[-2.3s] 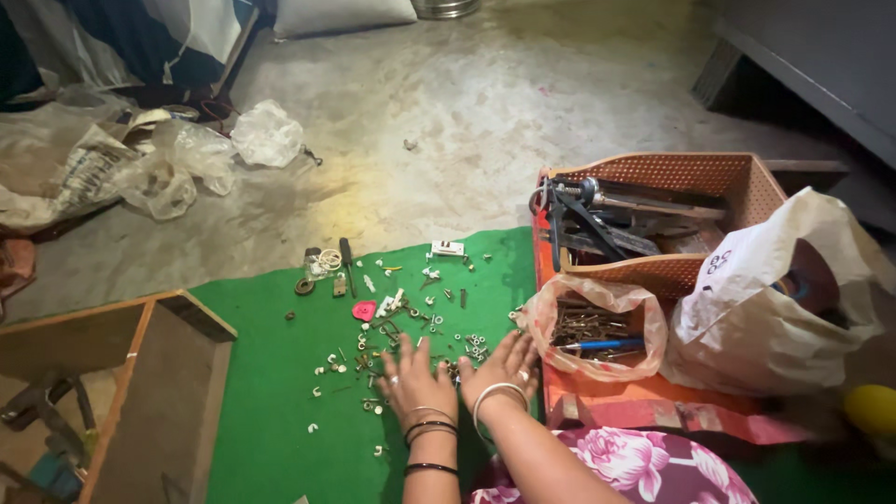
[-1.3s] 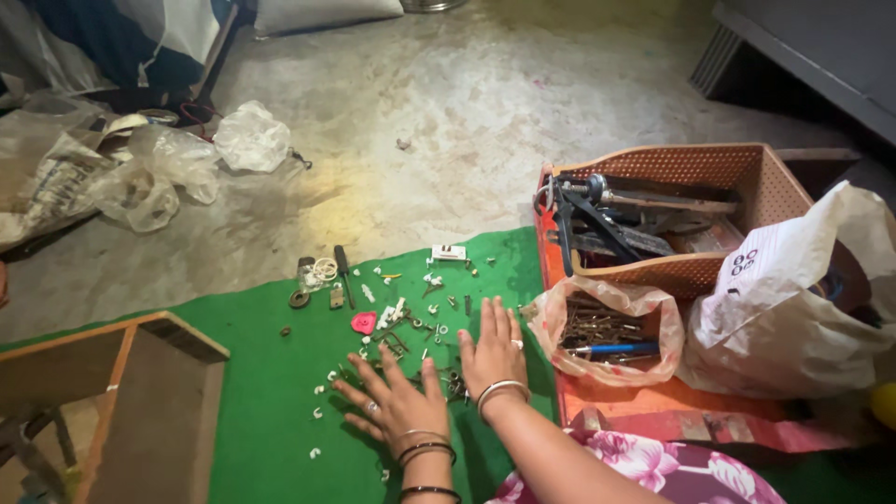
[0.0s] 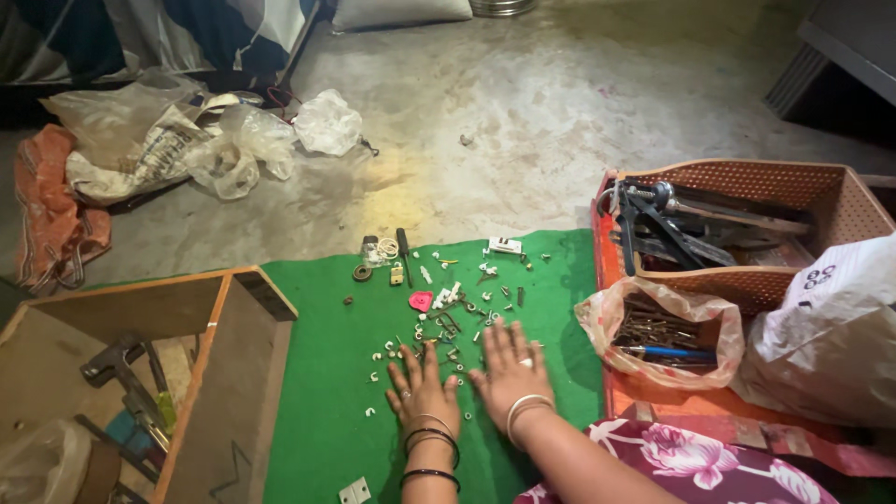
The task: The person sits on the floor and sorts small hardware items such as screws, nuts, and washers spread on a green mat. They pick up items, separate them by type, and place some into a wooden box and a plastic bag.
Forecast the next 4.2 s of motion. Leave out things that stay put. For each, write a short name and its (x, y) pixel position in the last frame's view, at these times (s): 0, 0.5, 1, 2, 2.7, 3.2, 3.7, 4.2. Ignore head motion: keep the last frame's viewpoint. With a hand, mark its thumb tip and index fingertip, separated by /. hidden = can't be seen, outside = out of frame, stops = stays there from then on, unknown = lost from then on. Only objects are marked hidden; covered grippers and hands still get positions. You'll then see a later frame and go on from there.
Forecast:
left hand: (452, 381)/(426, 345) (431, 359)/(408, 334) (425, 380)/(427, 348) (400, 403)/(403, 378) (421, 397)/(416, 385) (406, 402)/(417, 384) (424, 401)/(432, 383) (446, 406)/(440, 398)
right hand: (472, 369)/(490, 324) (436, 409)/(430, 353) (500, 346)/(485, 330) (458, 387)/(456, 385) (455, 409)/(449, 408) (446, 418)/(447, 406) (466, 397)/(458, 395) (458, 402)/(456, 398)

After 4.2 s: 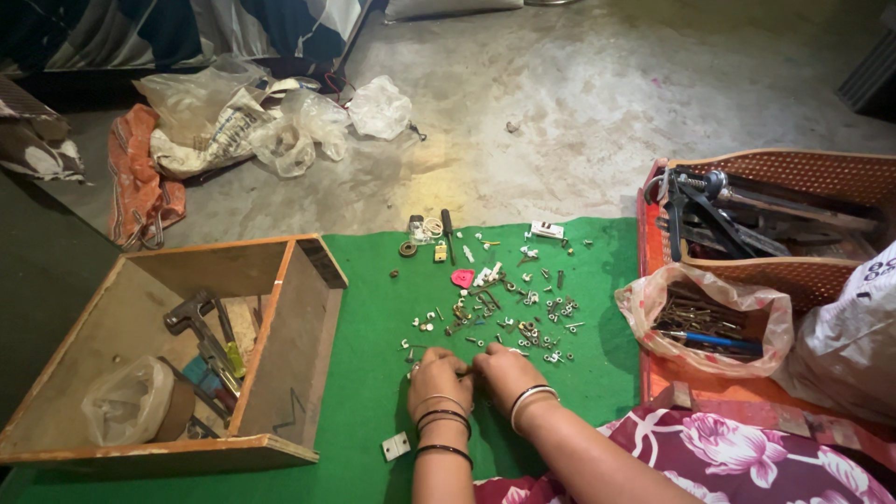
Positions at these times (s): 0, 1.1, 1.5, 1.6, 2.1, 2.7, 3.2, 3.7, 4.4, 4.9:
handful of small metal nuts: hidden (488, 347) (499, 340) (499, 339) (498, 341) (377, 348) (261, 355) hidden hidden (156, 372)
left hand: (471, 379)/(465, 371) (469, 338)/(499, 341) (464, 333)/(496, 328) (462, 331)/(496, 326) (488, 339)/(486, 325) (472, 333)/(471, 329) (252, 330)/(252, 328) (151, 365)/(157, 363) (162, 375)/(157, 373) (136, 360)/(154, 345)
right hand: (483, 376)/(481, 373) (499, 353)/(499, 346) (520, 331)/(510, 322) (521, 331)/(510, 321) (503, 340)/(496, 329) (494, 341)/(483, 314) (264, 348)/(243, 326) (164, 420)/(128, 378) (219, 393)/(201, 349) (218, 387)/(204, 349)

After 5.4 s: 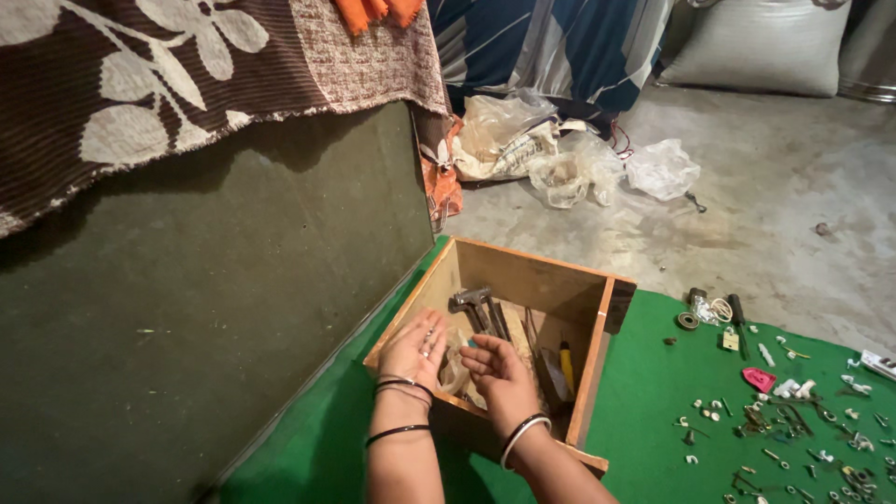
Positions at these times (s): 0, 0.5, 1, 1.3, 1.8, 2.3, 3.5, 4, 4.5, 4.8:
left hand: (420, 321)/(430, 310) (421, 341)/(422, 318) (410, 318)/(425, 308) (419, 319)/(425, 307) (424, 334)/(424, 319) (373, 318)/(410, 293) (408, 322)/(401, 292) (394, 290)/(421, 278) (446, 281)/(462, 283) (622, 290)/(609, 301)
right hand: (478, 380)/(474, 339) (480, 384)/(475, 340) (480, 383)/(476, 340) (481, 384)/(476, 340) (483, 382)/(476, 339) (483, 383)/(476, 342) (481, 389)/(472, 342) (475, 374)/(472, 339) (528, 377)/(526, 329) (628, 373)/(627, 327)

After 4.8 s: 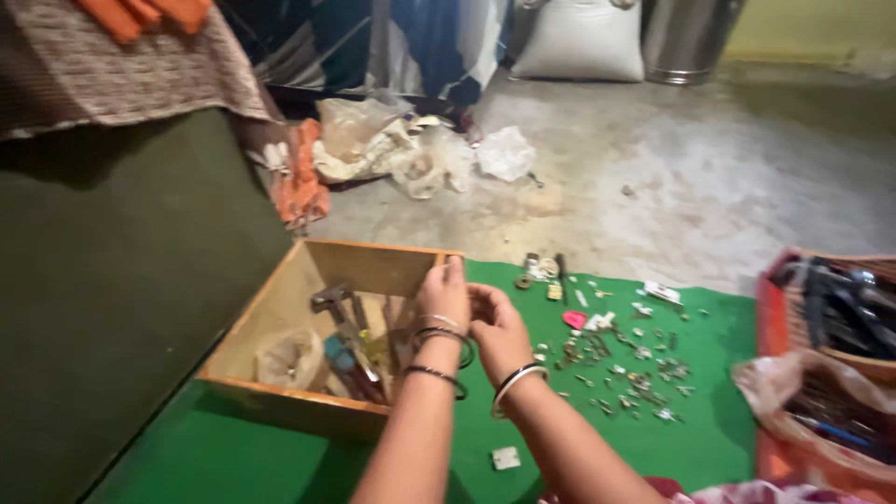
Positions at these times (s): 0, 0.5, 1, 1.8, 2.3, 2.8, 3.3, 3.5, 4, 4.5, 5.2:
dark metal screw: hidden hidden hidden hidden hidden hidden (619, 366) (617, 352) (753, 330) hidden hidden
left hand: (456, 257)/(455, 270) (618, 364)/(606, 341) (588, 403)/(570, 365) (573, 390)/(555, 355) (592, 386)/(577, 346) (598, 387)/(583, 346) (592, 391)/(574, 347) (604, 379)/(586, 337) (741, 329)/(740, 276) (805, 363)/(805, 321) (642, 374)/(623, 326)
right hand: (468, 327)/(464, 289) (651, 371)/(639, 337) (623, 417)/(635, 375) (629, 402)/(641, 367) (657, 380)/(648, 362) (643, 370)/(641, 357) (626, 377)/(630, 363) (621, 356)/(628, 353) (769, 338)/(756, 319) (845, 394)/(840, 400) (669, 381)/(665, 360)

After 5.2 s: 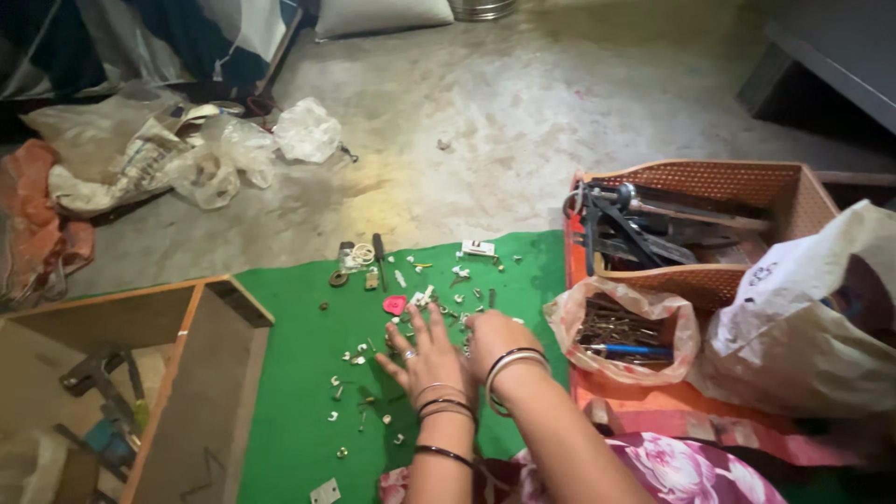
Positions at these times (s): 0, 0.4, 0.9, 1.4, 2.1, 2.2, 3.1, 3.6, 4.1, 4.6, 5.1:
thin dark nail: hidden hidden hidden hidden hidden hidden (431, 347) (431, 331) (450, 313) hidden hidden
left hand: (454, 348)/(428, 304) (418, 367)/(397, 335) (410, 367)/(403, 351) (413, 361)/(405, 354) (413, 358)/(412, 358) (415, 354)/(413, 354) (416, 360)/(417, 343) (416, 355)/(410, 341) (432, 334)/(423, 324) (460, 331)/(454, 316) (459, 317)/(458, 315)
right hand: (470, 350)/(468, 328) (432, 378)/(421, 345) (431, 365)/(422, 338) (428, 372)/(418, 350) (430, 365)/(424, 350) (430, 363)/(428, 353) (441, 346)/(441, 345) (446, 332)/(441, 330) (463, 310)/(460, 310) (619, 317)/(622, 321) (483, 314)/(484, 304)

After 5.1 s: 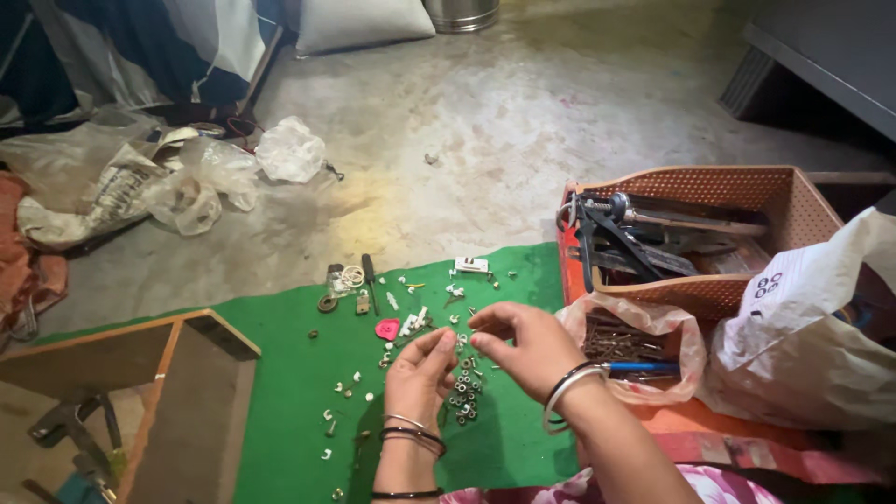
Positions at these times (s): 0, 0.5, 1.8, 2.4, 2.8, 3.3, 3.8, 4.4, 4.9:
small metal screw: (459, 336) (464, 308) (579, 315) hidden hidden hidden hidden hidden hidden
left hand: (447, 337)/(446, 333) (439, 323)/(448, 340) (455, 344)/(457, 339) (448, 349)/(449, 344) (435, 365)/(432, 348) (431, 369)/(431, 359) (430, 387)/(432, 378) (443, 394)/(432, 392) (435, 405)/(436, 400)
right hand: (473, 335)/(474, 324) (469, 325)/(471, 326) (587, 315)/(593, 321) (518, 321)/(527, 322) (474, 409)/(441, 373) (446, 404)/(437, 389) (450, 404)/(443, 398) (449, 392)/(448, 385) (452, 403)/(451, 395)

